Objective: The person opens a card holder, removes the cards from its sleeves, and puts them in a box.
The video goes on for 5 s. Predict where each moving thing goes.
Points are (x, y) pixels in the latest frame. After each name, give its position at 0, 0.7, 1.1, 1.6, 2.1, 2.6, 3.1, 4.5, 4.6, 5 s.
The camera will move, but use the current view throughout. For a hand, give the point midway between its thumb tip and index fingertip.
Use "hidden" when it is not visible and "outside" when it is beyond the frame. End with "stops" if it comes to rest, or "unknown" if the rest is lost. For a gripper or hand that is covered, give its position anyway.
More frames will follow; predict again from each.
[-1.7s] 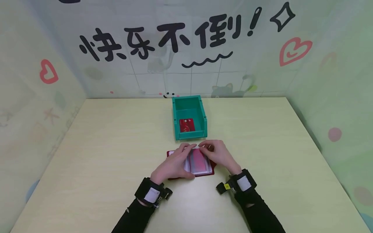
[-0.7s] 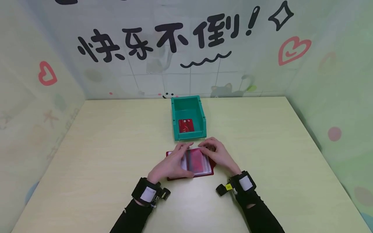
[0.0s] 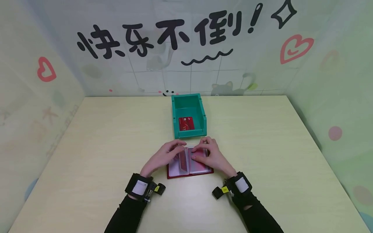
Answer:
red VIP card: (184, 160) (181, 161) (181, 162) (182, 161) (187, 160) (188, 159) (196, 157) (190, 118) (190, 118) (187, 121)
left hand: (183, 145) (174, 156) stops
right hand: (190, 153) (186, 153) (184, 156) (185, 155) (189, 153) (189, 156) (197, 151) (188, 110) (188, 110) (184, 115)

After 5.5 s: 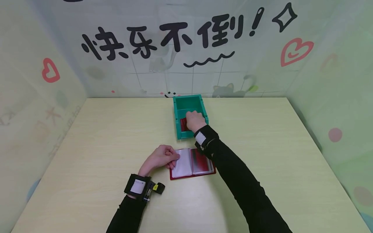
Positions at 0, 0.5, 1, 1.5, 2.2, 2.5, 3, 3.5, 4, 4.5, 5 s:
red VIP card: (200, 161) (200, 161) (200, 161) (200, 161) (201, 160) (200, 159) (195, 158) (185, 160) stops
left hand: (176, 156) (176, 156) (175, 152) (183, 152) (188, 152) (187, 152) (186, 150) (181, 145) (174, 154) stops
right hand: (186, 121) (185, 121) (187, 122) (193, 143) (199, 147) (200, 146) (199, 147) (189, 157) (185, 156) stops

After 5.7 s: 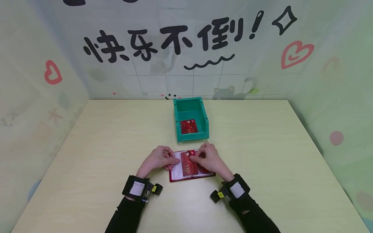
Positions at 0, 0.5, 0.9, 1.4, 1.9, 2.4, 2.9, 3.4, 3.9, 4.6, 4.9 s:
red VIP card: (189, 163) (193, 162) (197, 160) (200, 147) (195, 129) (190, 121) (189, 123) (186, 127) (186, 127) (189, 127) (189, 127)
left hand: (175, 158) (175, 158) (175, 157) (175, 156) (174, 156) (175, 156) (175, 156) (175, 156) (175, 156) (176, 155) (182, 153)
right hand: (191, 157) (195, 156) (198, 153) (201, 142) (196, 126) (190, 117) (188, 117) (186, 124) (184, 123) (191, 133) (197, 143)

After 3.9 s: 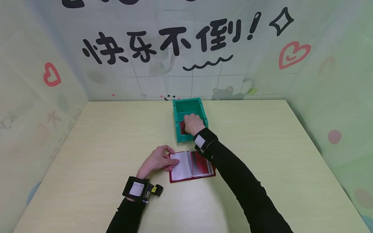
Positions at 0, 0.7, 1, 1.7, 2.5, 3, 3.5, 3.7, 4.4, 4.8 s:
red VIP card: (200, 162) (200, 162) (200, 162) (200, 162) (200, 162) (200, 162) (196, 160) (193, 159) (182, 164) (183, 164)
left hand: (174, 157) (176, 156) (182, 153) (186, 154) (186, 154) (186, 153) (186, 153) (187, 155) (175, 159) (176, 160)
right hand: (184, 124) (190, 133) (196, 144) (202, 150) (199, 150) (198, 149) (197, 146) (191, 151) (188, 157) (187, 160)

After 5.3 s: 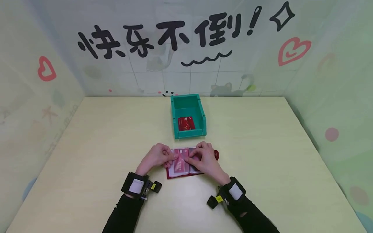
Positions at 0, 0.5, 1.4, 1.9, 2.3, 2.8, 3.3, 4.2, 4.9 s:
red VIP card: (181, 161) (182, 161) (182, 161) (184, 161) (186, 160) (194, 157) (198, 138) (189, 118) (184, 123)
right hand: (185, 158) (185, 155) (185, 160) (187, 159) (188, 159) (194, 154) (198, 136) (189, 114) (185, 123)

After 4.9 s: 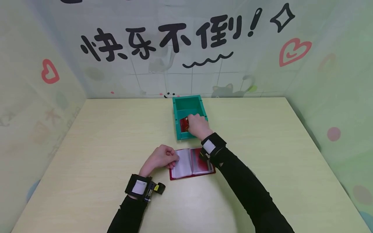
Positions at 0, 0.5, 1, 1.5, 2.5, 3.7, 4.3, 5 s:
left hand: (176, 158) (176, 158) (176, 158) (175, 158) (176, 158) (175, 158) (176, 158) (188, 151)
right hand: (186, 124) (186, 125) (186, 126) (194, 149) (196, 152) (198, 149) (197, 151) (196, 151)

